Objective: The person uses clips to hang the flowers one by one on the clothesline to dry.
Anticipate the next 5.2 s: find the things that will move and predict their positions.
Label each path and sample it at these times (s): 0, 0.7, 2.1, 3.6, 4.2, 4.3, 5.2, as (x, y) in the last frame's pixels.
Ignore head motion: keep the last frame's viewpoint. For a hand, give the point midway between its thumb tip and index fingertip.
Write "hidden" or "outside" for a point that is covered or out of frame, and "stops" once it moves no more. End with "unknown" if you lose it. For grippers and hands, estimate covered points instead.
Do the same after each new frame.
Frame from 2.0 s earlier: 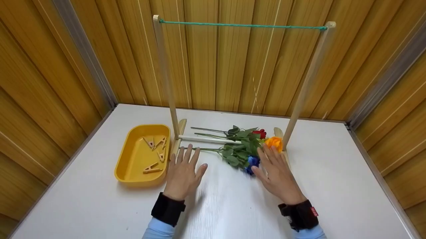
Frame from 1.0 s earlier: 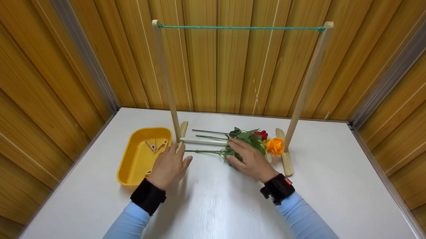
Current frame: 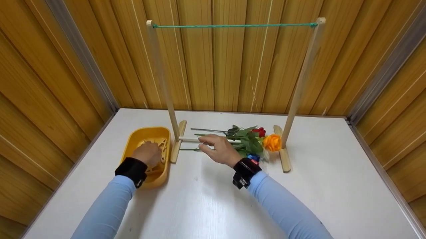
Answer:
beige clothespin: (162, 158) hidden (175, 139) (212, 152) (214, 154) (214, 154) (209, 149)
left hand: (162, 153) (166, 161) (177, 144) (222, 157) (220, 154) (221, 156) (218, 149)
right hand: (202, 145) (192, 150) (199, 150) (218, 158) stops

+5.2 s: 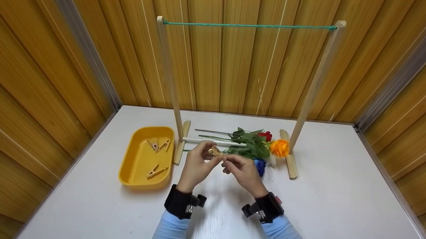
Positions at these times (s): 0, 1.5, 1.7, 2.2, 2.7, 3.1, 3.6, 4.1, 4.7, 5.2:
blue artificial rose: (252, 161) (250, 159) (250, 159) (245, 159) (241, 160) (239, 163) (235, 158) (231, 161) (243, 170) (258, 180)
beige clothespin: (216, 153) (204, 146) (204, 146) (203, 145) (204, 144) (204, 144) (205, 142) (202, 142) stops
left hand: (224, 153) (211, 144) (211, 144) (210, 143) (210, 144) (210, 143) (211, 141) (208, 141) stops
right hand: (226, 163) (229, 158) (229, 158) (229, 151) (234, 142) (236, 142) (237, 141) (244, 147) (258, 158) (254, 156)

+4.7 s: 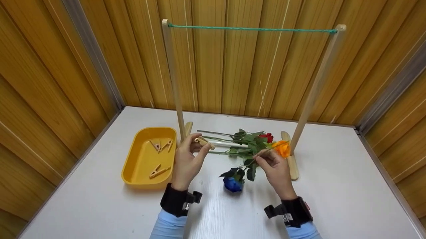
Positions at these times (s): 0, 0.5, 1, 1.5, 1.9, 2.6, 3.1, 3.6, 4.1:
blue artificial rose: (245, 170) (259, 180) (258, 177) (252, 173) (252, 173) (253, 180) (253, 181) (251, 177) (236, 163)
beige clothespin: (204, 143) (204, 143) (202, 142) (202, 142) (204, 143) (206, 143) (205, 144) (202, 141) (200, 125)
left hand: (210, 141) (209, 141) (207, 140) (208, 140) (209, 141) (210, 141) (210, 141) (208, 140) (208, 125)
right hand: (260, 159) (255, 157) (236, 171) (234, 176) (240, 178) (241, 181) (237, 184) (233, 171) (233, 150)

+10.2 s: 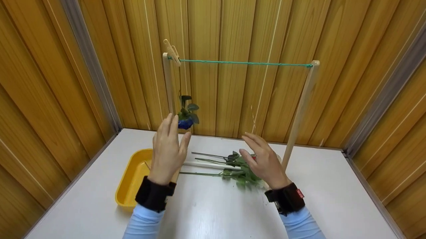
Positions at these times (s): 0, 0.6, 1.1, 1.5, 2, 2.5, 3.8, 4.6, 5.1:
left hand: (187, 126) (205, 163) (211, 173) (211, 176) (199, 174) (189, 172) (169, 185) (161, 194) (162, 193)
right hand: (245, 146) (247, 170) (245, 181) (241, 183) (228, 181) (218, 175) (200, 166) (188, 178) (184, 185)

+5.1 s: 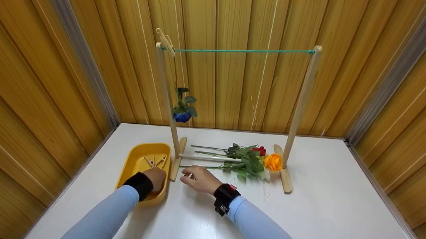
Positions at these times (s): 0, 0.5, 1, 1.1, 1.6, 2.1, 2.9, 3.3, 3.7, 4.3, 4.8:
beige clothespin: hidden hidden (164, 167) (167, 163) (191, 163) (213, 171) (217, 173) (213, 175) (212, 176) (201, 163) (200, 164)
left hand: (163, 188) (164, 187) (168, 174) (172, 170) (199, 162) (217, 170) (220, 170) (221, 176) (220, 176) (208, 163) (207, 163)
right hand: (184, 179) (184, 181) (190, 177) (193, 175) (204, 173) (215, 177) (220, 181) (218, 182) (217, 183) (232, 172) (231, 174)

